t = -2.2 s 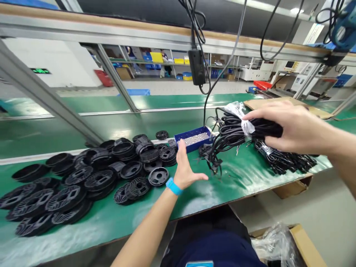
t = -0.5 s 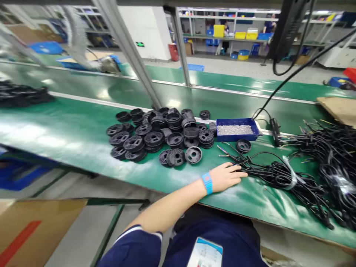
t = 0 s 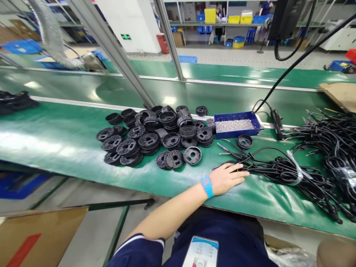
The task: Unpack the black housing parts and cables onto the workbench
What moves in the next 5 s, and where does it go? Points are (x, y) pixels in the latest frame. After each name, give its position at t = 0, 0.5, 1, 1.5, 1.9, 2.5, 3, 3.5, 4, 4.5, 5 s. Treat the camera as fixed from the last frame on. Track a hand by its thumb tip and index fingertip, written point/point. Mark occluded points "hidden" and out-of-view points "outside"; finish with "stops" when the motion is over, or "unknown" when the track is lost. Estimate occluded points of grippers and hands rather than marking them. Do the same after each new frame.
tied bundle of black cables: (286, 172) (277, 169) (272, 170) (272, 169) (277, 169) (280, 179) (288, 169) (278, 164) (277, 166) (276, 153) (291, 166)
black electric screwdriver: (278, 123) (278, 123) (276, 119) (320, 111) (331, 129) outside outside (329, 141) (340, 142) (259, 151) (295, 145)
left hand: (238, 182)/(244, 181) (251, 178)/(250, 161) (250, 198)/(252, 181) (245, 192)/(241, 179) (252, 177)/(249, 167) (252, 110)/(253, 106) (247, 167)/(250, 156) (232, 153)/(239, 145) (240, 187)/(239, 179) (235, 154)/(237, 148) (242, 148)/(242, 145)

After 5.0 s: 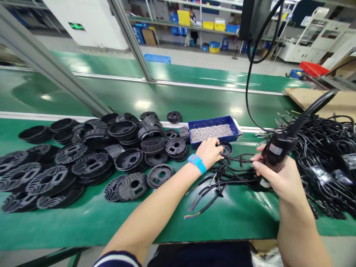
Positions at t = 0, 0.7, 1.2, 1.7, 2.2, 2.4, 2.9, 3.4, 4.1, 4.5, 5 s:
black electric screwdriver: (275, 156) (285, 158) (274, 162) (241, 195) (234, 188) (236, 189) (240, 188) (307, 175) (336, 187) (349, 170) (320, 169)
round black ribbed housing: (225, 149) (197, 158) (211, 187) (231, 207) (229, 200) (233, 204) (234, 205) (232, 194) (234, 194) (234, 198) (233, 203)
left hand: (223, 157)/(222, 154) (186, 159)/(192, 147) (201, 200)/(209, 167) (226, 207)/(230, 206) (230, 207)/(227, 190) (239, 217)/(233, 189) (236, 217)/(241, 202) (232, 214)/(246, 200) (238, 214)/(245, 204) (308, 232)/(281, 218) (256, 183)/(255, 182)
right hand: (254, 162)/(257, 150) (264, 168)/(264, 153) (257, 175)/(256, 163) (254, 196)/(242, 185) (249, 188)/(241, 181) (251, 188)/(240, 181) (252, 194)/(242, 182) (289, 176)/(274, 160) outside outside (319, 193)/(324, 179)

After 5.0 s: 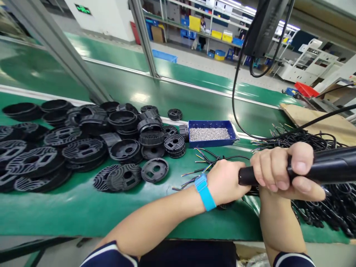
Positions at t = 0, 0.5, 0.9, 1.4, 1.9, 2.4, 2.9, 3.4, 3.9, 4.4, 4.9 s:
black electric screwdriver: (303, 169) (298, 165) (295, 170) (295, 175) (270, 181) (258, 184) (252, 185) (249, 192) (250, 192) (251, 194) (250, 196)
round black ribbed housing: (225, 202) hidden hidden hidden (224, 194) (225, 198) (217, 199) (218, 195) (219, 191) (216, 196) (217, 190)
left hand: (248, 184)/(247, 183) (264, 204)/(243, 197) (258, 205)/(246, 200) (253, 196)/(248, 195) (226, 211)/(234, 202) (229, 214)/(229, 192) (223, 211)/(225, 199) (223, 208)/(226, 197) (224, 204)/(227, 196) (216, 210)/(226, 203) (216, 205)/(227, 198)
right hand: (301, 188)/(306, 177) (323, 191)/(315, 170) (328, 205)/(314, 183) (313, 207)/(287, 184) unknown

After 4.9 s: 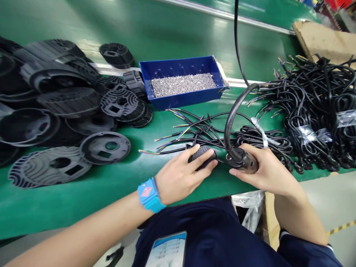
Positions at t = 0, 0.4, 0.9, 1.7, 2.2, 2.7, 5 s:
black electric screwdriver: (243, 160) (251, 162) (245, 161) (249, 140) (255, 150) (261, 143) (250, 169)
round black ribbed housing: (204, 157) (201, 163) (203, 156) (200, 161) (202, 161) (202, 165) (187, 168)
left hand: (204, 172)/(215, 164) (199, 177)/(215, 168) (207, 174)/(214, 166) (205, 173)/(207, 164) (212, 174)/(212, 161) (204, 180)/(212, 174) (195, 171)/(196, 161)
right hand: (233, 172)/(238, 164) (234, 174)/(236, 162) (231, 173)/(232, 163) (266, 147)/(267, 130) (281, 170)/(286, 145) (259, 150)/(264, 135) (246, 188)/(254, 158)

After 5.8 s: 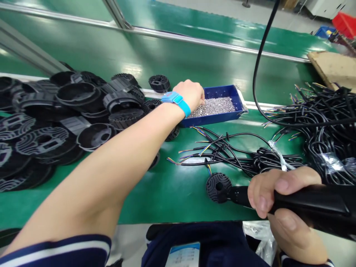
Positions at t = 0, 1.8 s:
black electric screwdriver: (300, 204) (291, 203)
left hand: (203, 103)/(201, 101) (222, 192)/(218, 181)
right hand: (277, 216)/(288, 194) (304, 230)/(308, 197)

